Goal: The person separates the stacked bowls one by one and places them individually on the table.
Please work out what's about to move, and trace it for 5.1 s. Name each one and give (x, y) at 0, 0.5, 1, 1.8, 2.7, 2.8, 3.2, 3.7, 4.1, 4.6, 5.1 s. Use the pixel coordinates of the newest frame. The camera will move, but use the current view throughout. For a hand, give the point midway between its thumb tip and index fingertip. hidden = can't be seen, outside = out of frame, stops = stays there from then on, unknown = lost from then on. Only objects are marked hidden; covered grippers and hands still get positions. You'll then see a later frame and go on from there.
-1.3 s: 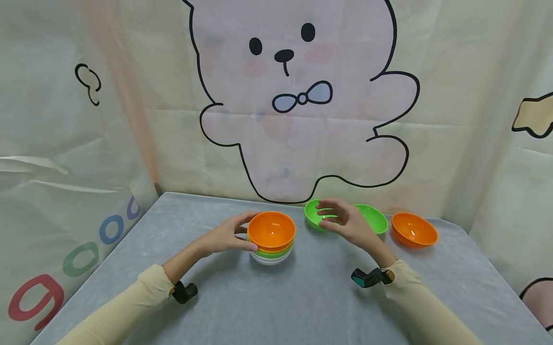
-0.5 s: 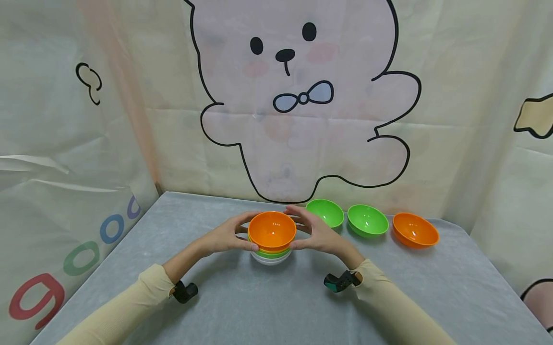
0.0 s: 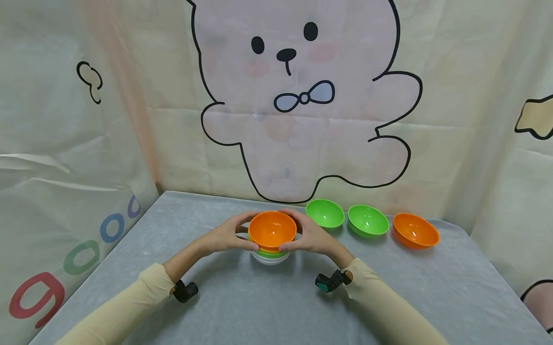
orange bowl: (272, 231) (274, 229) (287, 212) (325, 208) (352, 216) (357, 218) (378, 222) (410, 226) (427, 227) (450, 228) (464, 230)
right hand: (280, 229) (281, 227) (295, 212) (333, 205) (362, 215) (367, 217) (390, 222) (423, 227) (441, 229) (463, 231) (475, 232)

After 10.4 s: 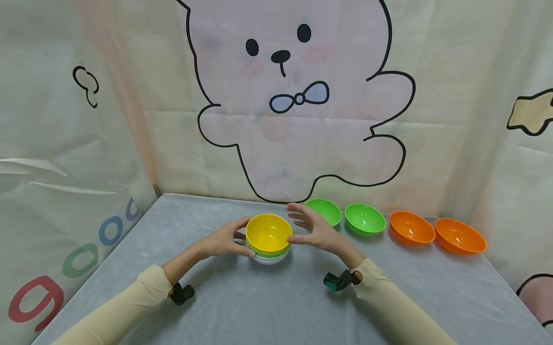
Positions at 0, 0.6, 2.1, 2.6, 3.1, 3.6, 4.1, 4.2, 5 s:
yellow bowl: (269, 234) (269, 233) (275, 224) (293, 213) (308, 216) (325, 223) (351, 229) (359, 231) (399, 239)
right hand: (290, 222) (278, 230) (283, 223) (301, 213) (317, 216) (334, 222) (361, 229) (369, 231) (410, 241)

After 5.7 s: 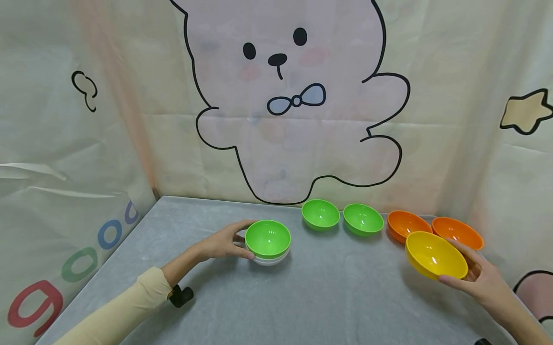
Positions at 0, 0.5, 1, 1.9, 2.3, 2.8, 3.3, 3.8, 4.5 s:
yellow bowl: (435, 256) (459, 265) (476, 274) (482, 279) stops
right hand: (447, 255) (474, 262) (489, 271) (496, 279) (499, 281) (501, 266) (498, 249) (464, 239) (403, 229)

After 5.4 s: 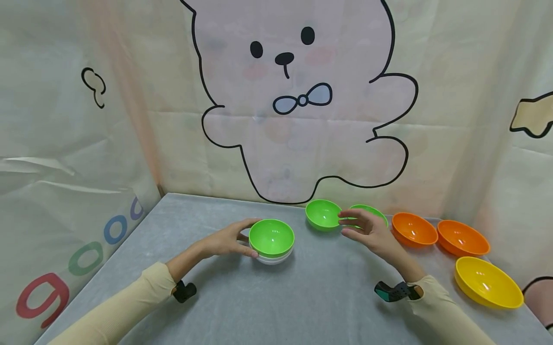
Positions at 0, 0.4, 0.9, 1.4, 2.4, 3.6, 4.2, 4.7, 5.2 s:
green bowl: (271, 238) (271, 238) (271, 238) (271, 238) (272, 235) (306, 221) (318, 226) (331, 233) (348, 241)
right hand: (347, 224) (328, 225) (304, 229) (284, 235) (281, 233) (315, 221) (328, 226) (342, 233) (359, 241)

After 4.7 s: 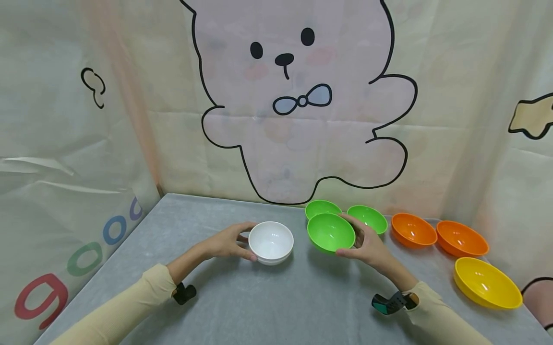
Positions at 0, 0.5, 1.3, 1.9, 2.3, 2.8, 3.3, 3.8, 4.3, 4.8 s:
green bowl: (331, 234) (348, 241) (380, 254) (404, 262) (415, 265) stops
right hand: (342, 233) (358, 242) (392, 254) (417, 263) (428, 265) (433, 266) (432, 263) (435, 256) (428, 243) (392, 236)

